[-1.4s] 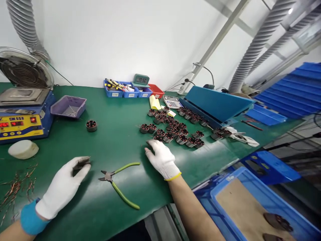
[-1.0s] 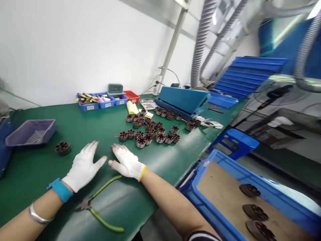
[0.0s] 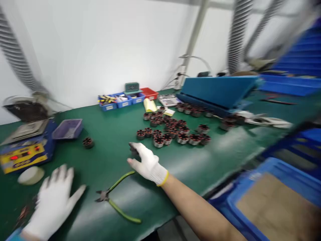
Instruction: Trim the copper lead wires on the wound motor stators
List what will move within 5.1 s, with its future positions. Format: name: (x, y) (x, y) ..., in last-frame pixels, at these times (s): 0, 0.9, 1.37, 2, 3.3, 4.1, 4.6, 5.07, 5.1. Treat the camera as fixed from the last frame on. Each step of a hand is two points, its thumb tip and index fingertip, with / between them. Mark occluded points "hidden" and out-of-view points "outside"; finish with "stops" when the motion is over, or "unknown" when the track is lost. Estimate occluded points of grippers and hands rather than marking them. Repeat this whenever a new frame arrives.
copper-wound motor stator with loose leads: (88, 143) (89, 149) (96, 190) (88, 197) (95, 195) (94, 196) (93, 196) (94, 199) (94, 199)
right hand: (128, 163)/(129, 147) (110, 173)/(110, 157) (91, 202)/(97, 187) (104, 195)/(92, 176) (92, 192)/(86, 195) (100, 186)/(100, 188) (94, 187)/(99, 188) (105, 208)/(103, 205) (104, 206)/(102, 202)

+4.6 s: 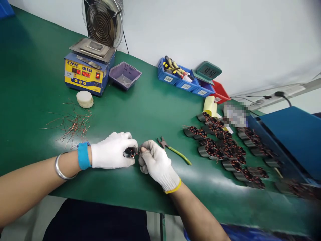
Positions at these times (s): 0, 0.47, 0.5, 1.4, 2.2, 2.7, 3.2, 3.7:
copper-wound motor stator with loose leads: (130, 152) (129, 154) (129, 154) (129, 155) (127, 158) (129, 158) (127, 154) (123, 158)
left hand: (131, 158)/(132, 154) (131, 159)/(131, 154) (132, 159)/(131, 154) (130, 159)/(129, 156) (129, 158)/(129, 157) (129, 155)/(129, 157) (131, 152)/(130, 157) (120, 165)/(125, 155)
right hand: (140, 148)/(141, 150) (147, 173)/(141, 166) (146, 170)/(140, 163) (137, 153)/(139, 161) (136, 153)/(139, 162) (135, 154)/(139, 163) (128, 171)/(133, 172) (130, 163)/(130, 155)

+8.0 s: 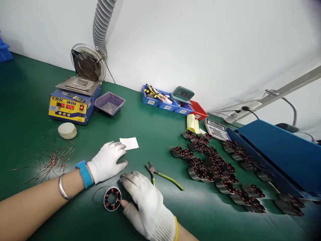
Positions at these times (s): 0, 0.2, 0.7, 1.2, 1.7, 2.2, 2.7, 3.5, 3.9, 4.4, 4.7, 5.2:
copper-wound motor stator with loose leads: (112, 199) (112, 199) (113, 200) (113, 193) (113, 194) (113, 194) (113, 194) (113, 194) (117, 201) (115, 188) (114, 192) (114, 195)
small folded white and yellow paper slip: (129, 143) (129, 143) (129, 143) (129, 143) (136, 143) (135, 142) (125, 131) (122, 124) stops
left hand: (125, 162)/(126, 155) (123, 154)/(124, 150) (116, 205)/(112, 199) (114, 201)/(117, 189) (129, 158)/(131, 147) (125, 148)/(125, 137) (113, 117)/(112, 113) (109, 110)/(109, 107) (112, 211)/(114, 204) (119, 194)/(118, 175) (117, 202)/(116, 191) (115, 204)/(115, 191)
right hand: (125, 201)/(121, 181) (126, 204)/(119, 186) (121, 200)/(123, 206) (147, 157)/(149, 144) (130, 160)/(133, 147) (130, 163)/(134, 148) (120, 149)/(125, 137) (135, 145)/(133, 135) (128, 211)/(126, 214) (123, 184)/(117, 171) (130, 193)/(122, 191) (135, 188)/(129, 184)

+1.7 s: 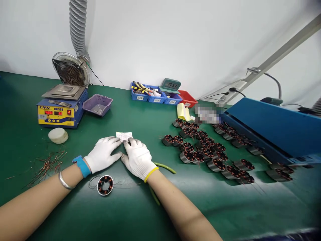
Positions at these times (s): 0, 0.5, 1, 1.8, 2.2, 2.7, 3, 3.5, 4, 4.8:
copper-wound motor stator with loose leads: (105, 185) (105, 185) (105, 185) (105, 185) (110, 191) (107, 180) (107, 184) stops
small folded white and yellow paper slip: (124, 137) (123, 137) (114, 128) (111, 122) stops
left hand: (120, 153)/(122, 142) (116, 143)/(116, 134) (103, 117)/(102, 114) (95, 110)/(96, 108) (106, 200)/(107, 195) (111, 184)/(109, 168) (110, 192)/(109, 183) (108, 194)/(108, 183) (107, 190)/(108, 179) (131, 133)/(128, 121)
right hand: (121, 154)/(124, 142) (122, 157)/(125, 143) (111, 146)/(116, 134) (122, 139)/(121, 131) (120, 198)/(119, 201) (113, 175)/(109, 165) (121, 183)/(115, 182) (125, 177)/(121, 175) (127, 175)/(123, 165) (118, 171)/(117, 158)

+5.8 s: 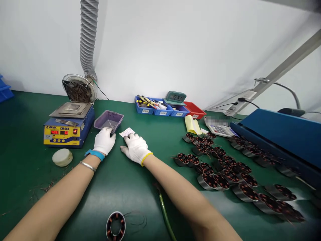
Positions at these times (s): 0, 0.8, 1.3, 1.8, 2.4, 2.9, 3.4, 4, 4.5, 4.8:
copper-wound motor stator with loose leads: (116, 226) (116, 226) (116, 226) (116, 226) (115, 218) (116, 219) (122, 236) (123, 240) (123, 233) (124, 236)
small folded white and yellow paper slip: (127, 133) (121, 136) (118, 138) (116, 141) stops
left hand: (115, 134)/(113, 129) (122, 135)/(118, 131) (116, 132)/(114, 130) (109, 133)/(110, 132) (119, 230)/(118, 213) (121, 238)/(119, 212) outside/(129, 188) (122, 211)/(121, 211) outside/(119, 229) outside/(123, 235)
right hand: (121, 147)/(125, 139) (134, 166)/(133, 157) (114, 153)/(114, 144) (130, 159)/(127, 150) (137, 204)/(132, 185) (134, 226)/(126, 201) (133, 188)/(130, 177) outside/(123, 214) (135, 215)/(137, 212) (133, 209)/(134, 208)

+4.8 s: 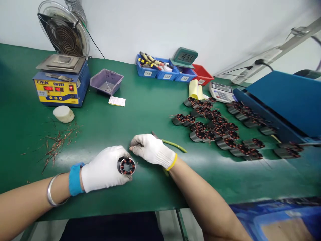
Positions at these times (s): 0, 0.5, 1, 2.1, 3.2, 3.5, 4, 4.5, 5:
copper-wound motor stator with loose leads: (127, 166) (124, 160) (125, 160) (135, 170) (124, 163) (123, 157) stops
left hand: (128, 175)/(127, 165) (126, 169)/(124, 156) (127, 169)/(125, 156) (130, 163)/(129, 161) (124, 170)/(130, 154) (125, 162)/(127, 135) (125, 164)/(127, 128) (126, 164)/(126, 127) (122, 164)/(126, 127)
right hand: (134, 151)/(135, 150) (141, 168)/(136, 162) (140, 161)/(136, 158) (148, 166)/(151, 172) (137, 164)/(134, 162) (138, 171)/(133, 165) (131, 163)/(132, 160) (130, 164)/(124, 146) (137, 161)/(132, 153)

